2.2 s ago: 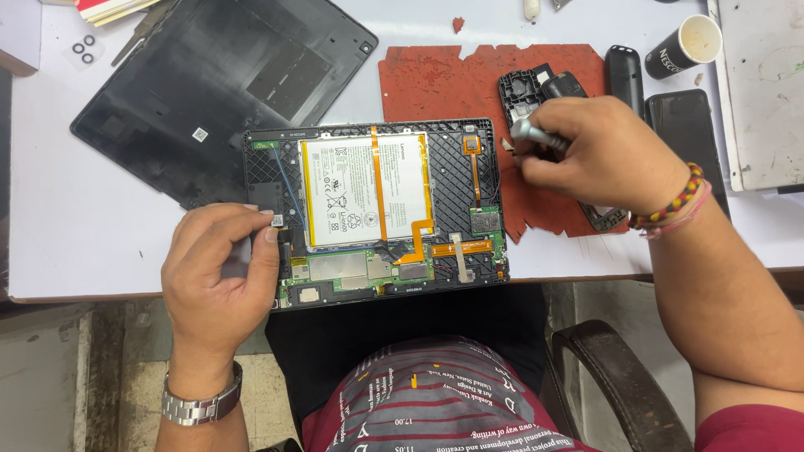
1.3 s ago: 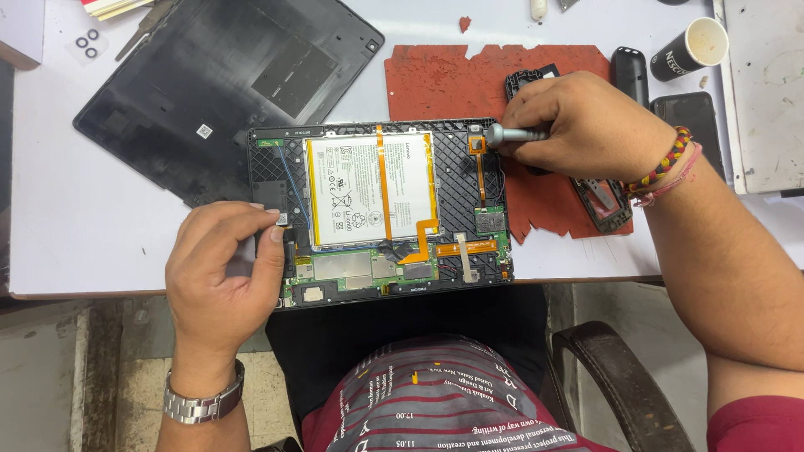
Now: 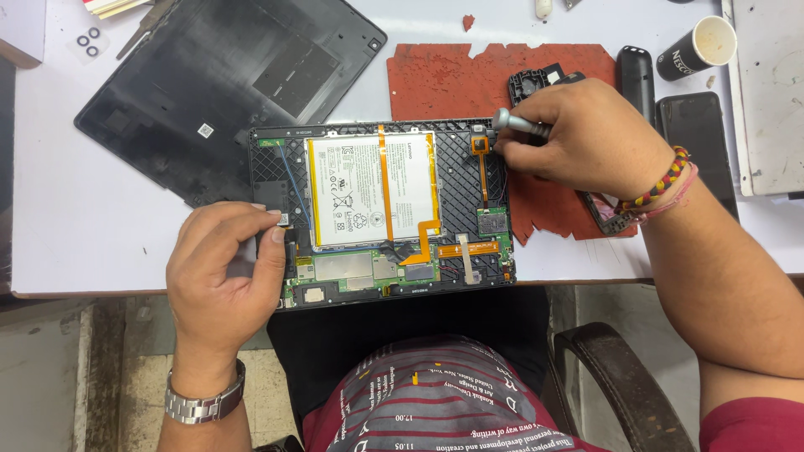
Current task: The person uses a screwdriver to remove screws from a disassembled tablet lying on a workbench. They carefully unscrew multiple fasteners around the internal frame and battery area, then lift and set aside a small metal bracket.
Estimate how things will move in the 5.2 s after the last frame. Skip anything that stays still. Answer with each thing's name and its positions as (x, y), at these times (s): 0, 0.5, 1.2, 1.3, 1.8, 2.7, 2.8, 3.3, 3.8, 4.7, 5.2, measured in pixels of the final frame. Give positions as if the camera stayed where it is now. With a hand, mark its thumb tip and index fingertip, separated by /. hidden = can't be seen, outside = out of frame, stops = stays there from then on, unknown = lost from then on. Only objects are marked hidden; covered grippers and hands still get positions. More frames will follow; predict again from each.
silver precision screwdriver: (519, 124) (527, 116) (531, 113) (528, 118) (526, 125) (542, 113) (548, 116) (566, 120) (528, 100) (522, 123) (529, 140)
right hand: (510, 149)/(517, 139) (508, 142)/(510, 141) (512, 143)/(513, 128) (512, 141)/(511, 128) (514, 147)/(506, 134) (533, 150)/(529, 143) (534, 159)/(528, 152) (540, 168)/(532, 155) (520, 143)/(515, 123) (518, 148)/(515, 134) (518, 158)/(518, 144)

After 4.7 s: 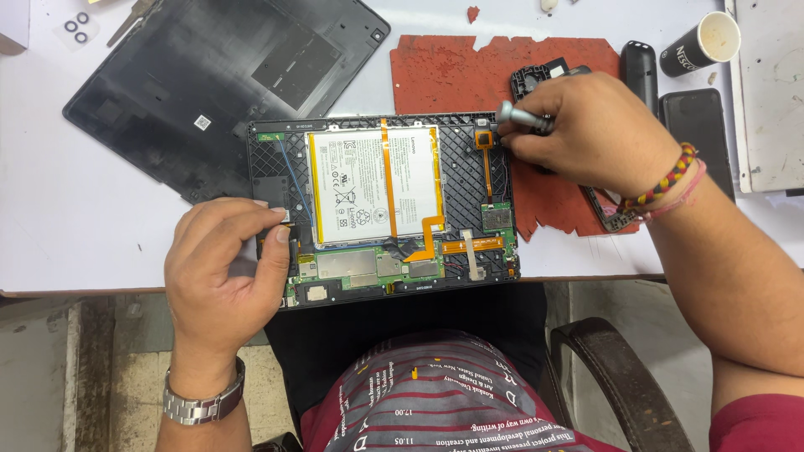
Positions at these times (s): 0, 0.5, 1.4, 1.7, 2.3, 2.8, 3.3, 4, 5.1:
silver precision screwdriver: (523, 118) (530, 135) (526, 127) (527, 125) (520, 122) (519, 119) (521, 117) (524, 135) (532, 134)

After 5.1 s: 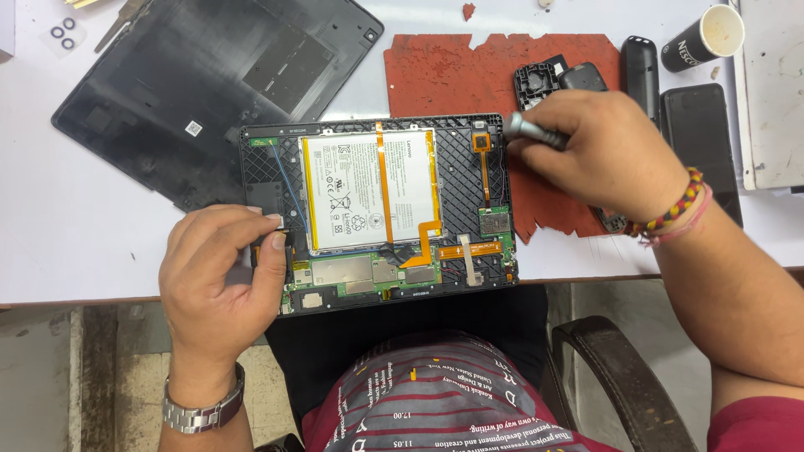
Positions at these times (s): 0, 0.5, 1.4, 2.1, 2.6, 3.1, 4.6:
silver precision screwdriver: (531, 132) (520, 137) (589, 205) (565, 206) (560, 211) (568, 209) (566, 197)
left hand: (280, 234)/(271, 227) (280, 233)/(270, 225) (441, 276)/(441, 256) (519, 225)/(516, 214) (514, 229)/(513, 219) (513, 229)/(512, 223) (514, 222)/(511, 202)
right hand: (519, 150)/(516, 128) (518, 154)/(518, 135) (539, 222)/(542, 203) (530, 218)/(527, 203) (527, 222)/(525, 212) (533, 221)/(530, 210) (529, 214)/(522, 207)

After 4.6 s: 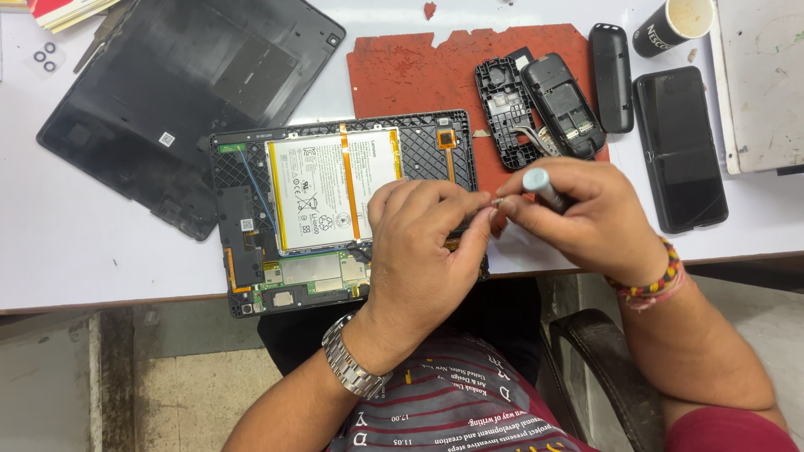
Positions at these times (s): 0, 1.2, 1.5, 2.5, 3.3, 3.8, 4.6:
silver precision screwdriver: (544, 190) (506, 114) (539, 105) (510, 159) (624, 115) (549, 127) (558, 145)
left hand: (490, 217)/(486, 197) (501, 242)/(489, 200) unknown
right hand: (508, 208)/(501, 201) (498, 132)/(495, 118) (522, 128)/(522, 105) (511, 173)/(491, 138) (586, 123)/(571, 131) (519, 134)/(516, 128) (601, 120)/(552, 128)

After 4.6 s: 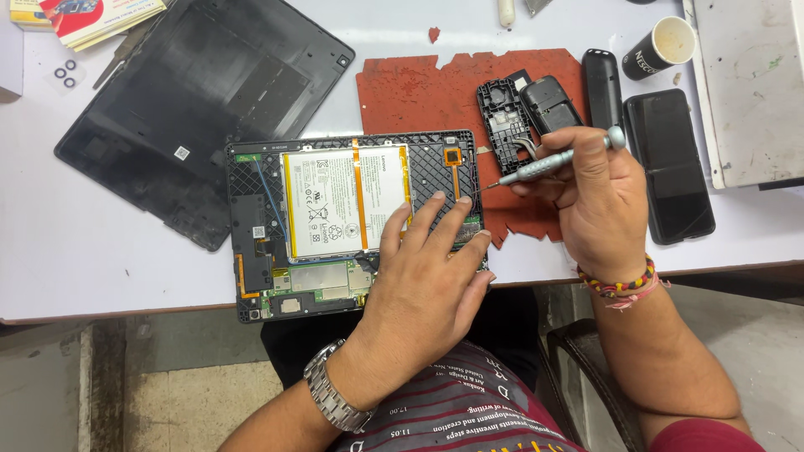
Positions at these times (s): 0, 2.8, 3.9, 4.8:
silver precision screwdriver: (554, 161) (529, 190) (521, 109) (492, 178)
left hand: (487, 279)/(483, 237) (214, 251)/(144, 182) (442, 131)/(453, 117) (439, 141)/(448, 126)
right hand: (594, 137)/(548, 145) (512, 197)/(516, 185) (483, 129)/(474, 133) (465, 204)/(476, 161)

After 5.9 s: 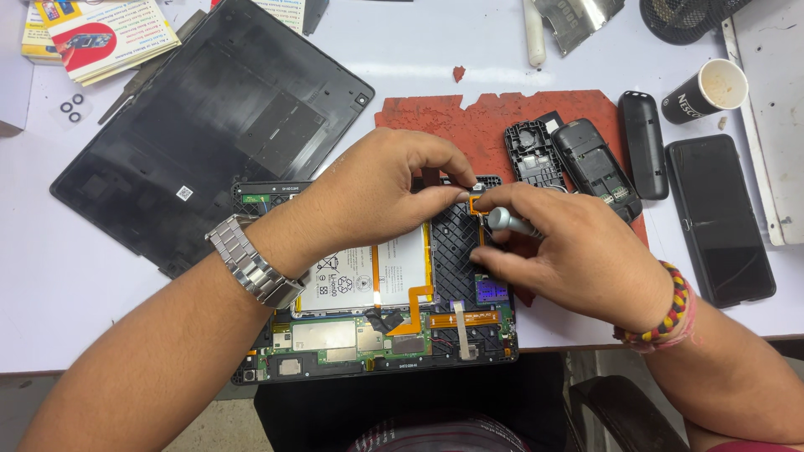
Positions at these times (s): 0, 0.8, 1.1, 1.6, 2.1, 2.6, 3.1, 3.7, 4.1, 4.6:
silver precision screwdriver: (513, 223) (529, 223) (539, 217) (540, 216) (540, 217) stops
left hand: (460, 198)/(467, 186) (460, 213)/(472, 199) (464, 215)/(473, 204) (467, 212)/(475, 206) (467, 223)/(474, 219) (471, 225)/(475, 224) (470, 245)/(478, 224) (472, 247)/(474, 238) stops
right hand: (483, 257)/(478, 204) (494, 241)/(494, 230) (497, 241)/(498, 230) (498, 239)/(500, 224) (498, 240)/(501, 227) (496, 242)/(501, 231) (497, 240)/(501, 229) (492, 244)/(502, 238) stops

